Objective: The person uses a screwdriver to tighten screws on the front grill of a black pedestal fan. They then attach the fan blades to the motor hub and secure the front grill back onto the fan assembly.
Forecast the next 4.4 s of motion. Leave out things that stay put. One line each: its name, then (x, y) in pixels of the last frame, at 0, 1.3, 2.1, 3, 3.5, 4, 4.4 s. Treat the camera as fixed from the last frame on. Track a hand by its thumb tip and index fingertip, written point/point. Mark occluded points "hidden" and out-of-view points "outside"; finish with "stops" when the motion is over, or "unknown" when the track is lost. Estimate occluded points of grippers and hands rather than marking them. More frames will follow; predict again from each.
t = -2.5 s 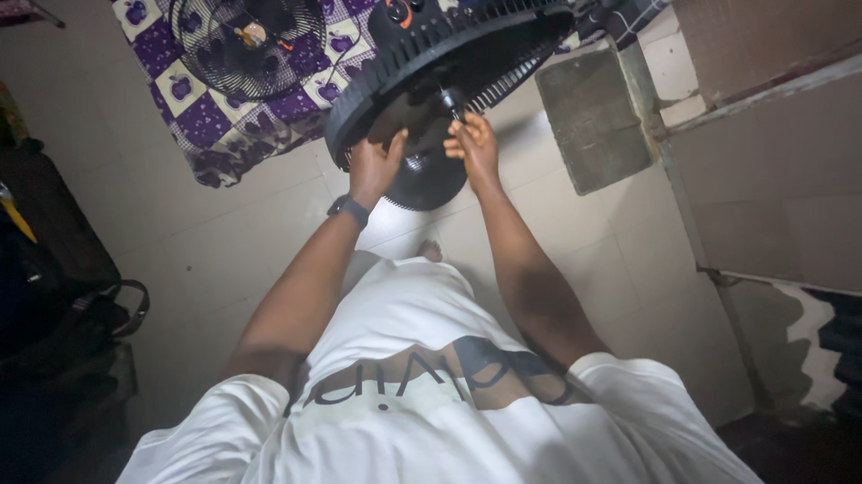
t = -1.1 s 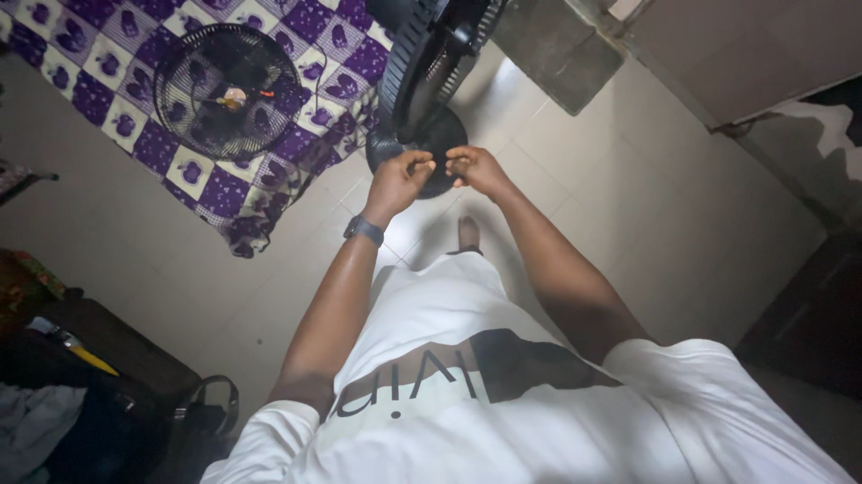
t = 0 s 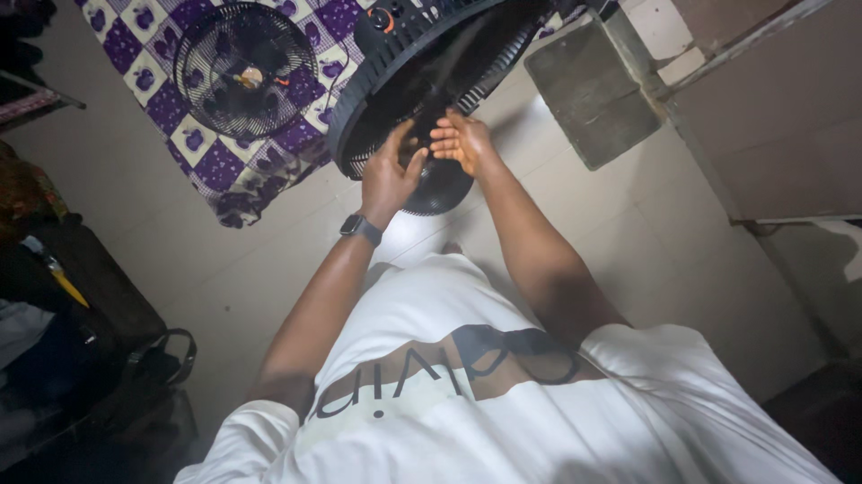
black fan blades: (434, 94) (438, 101) (444, 103) (457, 116) hidden hidden hidden
left hand: (425, 152)/(409, 128) (401, 144)/(395, 143) (400, 243)/(390, 255) (332, 228)/(326, 209) (231, 223)/(217, 200) (169, 183)/(151, 157) (148, 166)/(130, 139)
right hand: (451, 107)/(442, 121) (491, 95)/(482, 105) (434, 192)/(431, 175) (350, 218)/(350, 204) (257, 184)/(255, 174) (210, 136)/(207, 133) (202, 130)/(199, 125)

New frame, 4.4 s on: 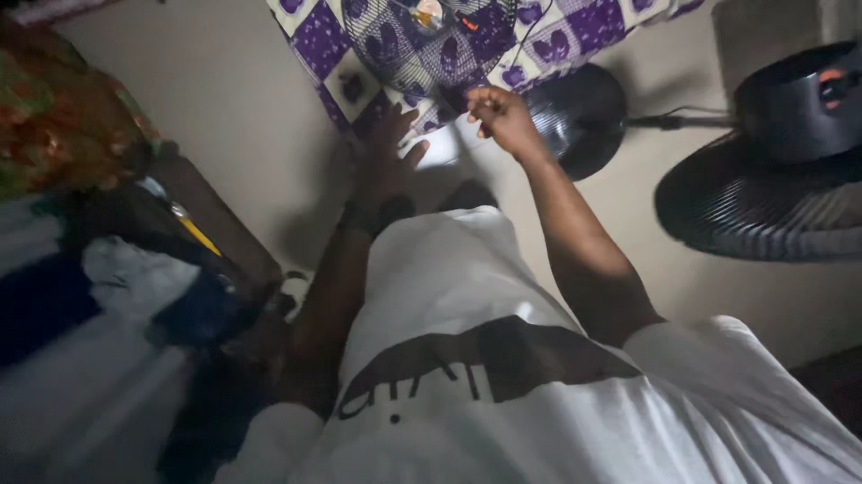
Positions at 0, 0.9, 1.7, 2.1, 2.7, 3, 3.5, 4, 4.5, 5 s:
round black front fan grill: (428, 19) (410, 50) (401, 48) (386, 34) (376, 45) (389, 31) outside outside outside outside
orange and black screwdriver: (467, 23) (467, 23) hidden hidden hidden hidden (482, 76) (525, 81) (524, 80) (492, 17)
yellow-handled screwdriver: (422, 16) (422, 16) (433, 38) (495, 26) (472, 24) (472, 24) hidden hidden hidden hidden
left hand: (427, 145)/(414, 111) (372, 99)/(367, 98) (352, 94)/(355, 96) (337, 92)/(338, 88) (340, 103)/(343, 95) (338, 94)/(336, 84) (304, 97)/(306, 78) (251, 99)/(255, 69) (227, 86)/(220, 39) (217, 70)/(215, 11)
right hand: (476, 104)/(470, 95) (418, 59)/(422, 37) (440, 44)/(442, 40) (494, 31)/(498, 36) (464, 65)/(470, 67) (474, 67)/(468, 67) (525, 29)/(498, 6) (547, 77)/(557, 49) (553, 68)/(562, 45) (535, 5)/outside

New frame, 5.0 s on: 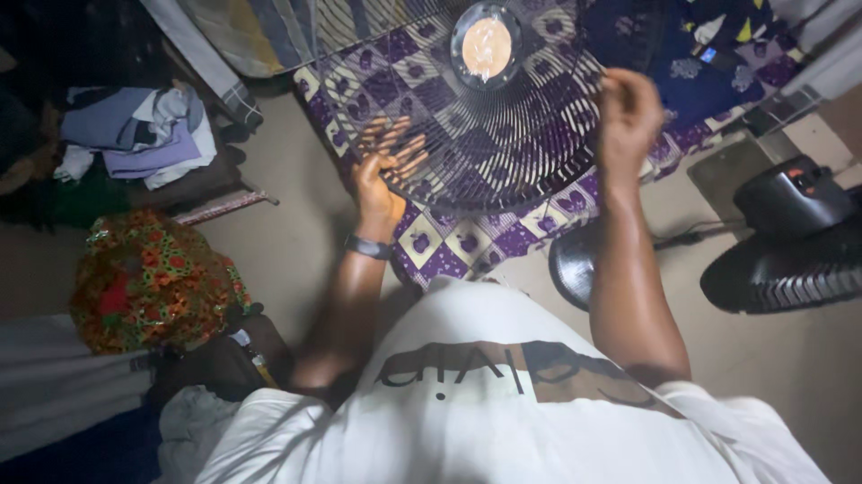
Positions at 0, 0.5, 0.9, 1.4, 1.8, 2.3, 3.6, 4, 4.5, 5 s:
round black front fan grill: (485, 48) (521, 39) (515, 42) (522, 38) (510, 34) (491, 43) (529, 61) (502, 68) (470, 109) (472, 109)
orange and black screwdriver: (568, 116) (530, 59) (532, 65) (525, 75) (625, 82) (765, 91) (696, 145) (638, 168) (625, 168) (613, 168)
left hand: (387, 160)/(391, 128) (396, 163)/(405, 147) (396, 167)/(408, 137) (395, 166)/(405, 148) (387, 164)/(403, 138) (384, 165)/(401, 126) (395, 172)/(404, 109) (404, 167)/(406, 124) (404, 203)/(396, 161) (390, 204)/(379, 190)
right hand: (601, 84)/(604, 77) (514, 64)/(532, 68) (515, 69)/(529, 69) (524, 91)/(520, 61) (588, 62)/(580, 57) (854, 65)/(833, 71) (716, 110)/(717, 75) (648, 137)/(674, 100) (579, 159)/(626, 128) (583, 170)/(582, 146)

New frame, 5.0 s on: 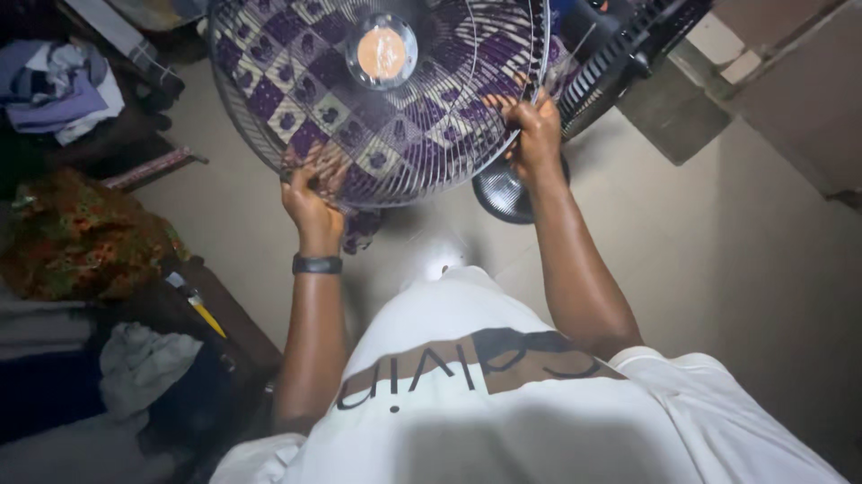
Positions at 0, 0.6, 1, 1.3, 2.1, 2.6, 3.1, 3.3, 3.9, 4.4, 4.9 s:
round black front fan grill: (382, 54) (426, 128) (466, 164) (512, 168) (549, 178) (531, 120) (562, 126) (551, 129) (531, 121) (530, 115) (533, 112)
orange and black screwdriver: (539, 108) hidden hidden hidden (612, 153) (596, 145) (659, 152) (654, 147) (622, 107) stops
left hand: (311, 173)/(297, 157) (476, 142)/(468, 118) (521, 123)/(515, 114) (525, 139)/(528, 134) (546, 141)/(554, 140) (509, 105)/(522, 104) (453, 141)/(473, 137) (458, 152)/(474, 146) (460, 156)/(465, 147) (445, 160)/(443, 148) (444, 157)/(438, 143)
right hand: (509, 113)/(507, 86) (514, 145)/(526, 118) (527, 165)/(548, 130) (534, 184)/(556, 147) (582, 151)/(581, 148) (577, 123)/(578, 115) (696, 92)/(688, 93) (688, 93)/(663, 103) (638, 49)/(617, 63) (627, 52)/(620, 47) (633, 48)/(625, 46)

